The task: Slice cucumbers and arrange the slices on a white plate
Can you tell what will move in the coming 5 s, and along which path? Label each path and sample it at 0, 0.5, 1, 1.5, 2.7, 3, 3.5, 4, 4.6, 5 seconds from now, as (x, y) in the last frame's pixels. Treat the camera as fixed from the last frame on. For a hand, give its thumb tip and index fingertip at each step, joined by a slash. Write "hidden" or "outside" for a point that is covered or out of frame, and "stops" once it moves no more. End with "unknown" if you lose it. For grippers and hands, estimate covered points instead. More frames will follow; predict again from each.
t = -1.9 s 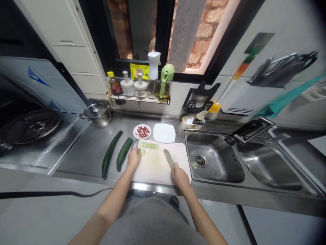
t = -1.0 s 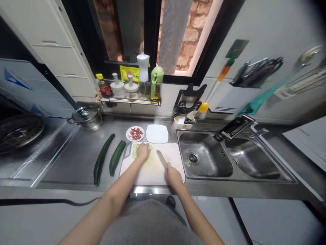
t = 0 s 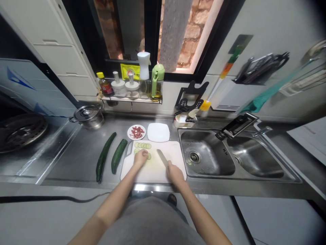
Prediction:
kitchen knife: (163, 159) (158, 166) (158, 168) (158, 168) (154, 163) (155, 164) (157, 166) (154, 164) (157, 167) (155, 164)
right hand: (169, 167)/(168, 165) (167, 174)/(165, 172) (168, 176)/(165, 174) (166, 177)/(163, 174) (163, 171)/(159, 169) (163, 172)/(160, 170) (165, 174)/(162, 172) (163, 171)/(159, 169) (166, 176)/(163, 173) (163, 172)/(160, 170)

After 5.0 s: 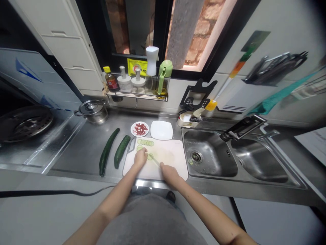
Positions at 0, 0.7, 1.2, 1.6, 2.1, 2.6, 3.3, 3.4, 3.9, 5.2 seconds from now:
kitchen knife: (157, 161) (155, 159) (157, 162) (160, 165) (167, 160) stops
cucumber slice: (150, 157) (150, 157) (150, 157) (151, 156) (151, 157) (143, 153) (140, 152) stops
cucumber slice: (152, 144) (152, 144) (152, 144) (152, 144) (152, 144) (152, 144) (152, 144) (152, 144) (152, 143) (153, 156)
left hand: (145, 154)/(147, 151) (146, 154)/(147, 151) (146, 155)/(147, 152) (147, 156)/(148, 155) (148, 154)/(149, 154) (139, 150)/(140, 150) (136, 151)/(137, 150) (136, 151)/(137, 150) (149, 146)/(149, 142) (148, 157)/(150, 153)
right hand: (165, 170)/(162, 167) (163, 164)/(161, 164) (165, 168)/(162, 166) (170, 174)/(167, 171) (172, 169)/(171, 167) stops

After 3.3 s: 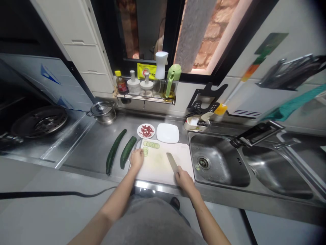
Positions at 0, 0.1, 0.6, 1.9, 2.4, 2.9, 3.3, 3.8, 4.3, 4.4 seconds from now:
kitchen knife: (173, 163) (173, 163) (172, 164) (170, 164) (166, 168) stops
cucumber slice: (157, 146) (157, 146) (158, 146) (158, 159) stops
left hand: (141, 152)/(143, 151) (141, 152)/(143, 151) (155, 148)/(155, 144) (153, 160)/(155, 156) (153, 156)/(154, 154) stops
right hand: (178, 172)/(177, 170) (178, 172)/(176, 169) (177, 174)/(176, 170) (177, 174)/(175, 171) (174, 179)/(171, 176) (174, 180)/(170, 176) (173, 179)/(170, 175) stops

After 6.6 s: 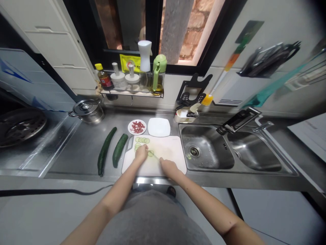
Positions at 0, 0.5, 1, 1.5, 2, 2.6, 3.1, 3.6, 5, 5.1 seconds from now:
kitchen knife: (156, 157) (155, 156) (162, 156) stops
cucumber slice: (151, 153) (151, 153) (152, 153) (152, 153) (148, 154) (139, 151) stops
cucumber slice: (148, 141) (148, 141) (148, 141) (148, 141) (148, 141) (148, 141) (148, 141) (148, 141) (151, 151) (151, 151)
left hand: (147, 150)/(147, 149) (147, 150)/(147, 149) (148, 152)/(149, 150) (149, 151)/(150, 150) (145, 153)/(146, 152) (136, 150)/(136, 150) (134, 151)/(135, 150) (142, 145)/(141, 141) (147, 149)/(149, 147) (147, 149)/(149, 147)
right hand: (163, 164)/(161, 162) (163, 161)/(162, 161) (169, 164)/(167, 163) (169, 164)/(168, 162) (169, 164)/(168, 162) (169, 164)/(168, 161) (169, 164)/(168, 161) stops

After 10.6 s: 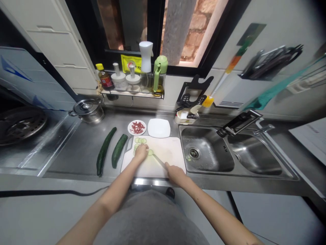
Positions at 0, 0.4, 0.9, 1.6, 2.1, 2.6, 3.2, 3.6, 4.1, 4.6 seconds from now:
kitchen knife: (160, 161) (157, 157) (155, 155) (161, 163) (166, 160) stops
cucumber slice: (150, 152) (150, 153) (150, 153) (151, 152) (151, 153) (143, 155) (137, 155) (138, 154) hidden hidden
left hand: (146, 150)/(147, 148) (146, 151)/(148, 149) (146, 151)/(148, 149) (148, 151)/(148, 148) (148, 150)/(148, 150) (139, 154)/(140, 153) (133, 154)/(134, 153) (136, 152)/(135, 150) (142, 144)/(142, 139) (142, 141)/(143, 140)
right hand: (169, 172)/(166, 167) (165, 166)/(162, 162) (163, 163)/(160, 160) (171, 174)/(167, 169) (173, 170)/(171, 167) (170, 167)/(169, 165) (170, 167)/(168, 165) (170, 167)/(168, 165) stops

